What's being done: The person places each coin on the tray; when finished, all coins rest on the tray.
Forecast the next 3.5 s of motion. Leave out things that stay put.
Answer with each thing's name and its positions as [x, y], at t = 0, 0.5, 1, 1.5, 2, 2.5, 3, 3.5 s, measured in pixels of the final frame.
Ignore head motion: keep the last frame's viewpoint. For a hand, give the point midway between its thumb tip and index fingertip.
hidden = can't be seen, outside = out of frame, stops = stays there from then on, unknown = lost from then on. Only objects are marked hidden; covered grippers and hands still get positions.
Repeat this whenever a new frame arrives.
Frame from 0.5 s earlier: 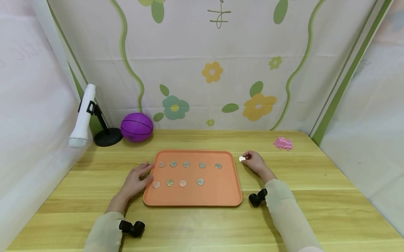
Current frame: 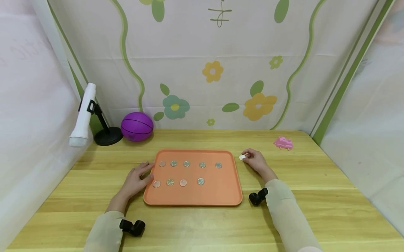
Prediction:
silver coin: [242, 157] [244, 156] [235, 160] [221, 169] [218, 174] [219, 176] [220, 179] [219, 179]
right hand: [243, 158] [244, 155] [235, 160] [221, 169] [218, 175] [218, 177] [219, 178] [222, 180]

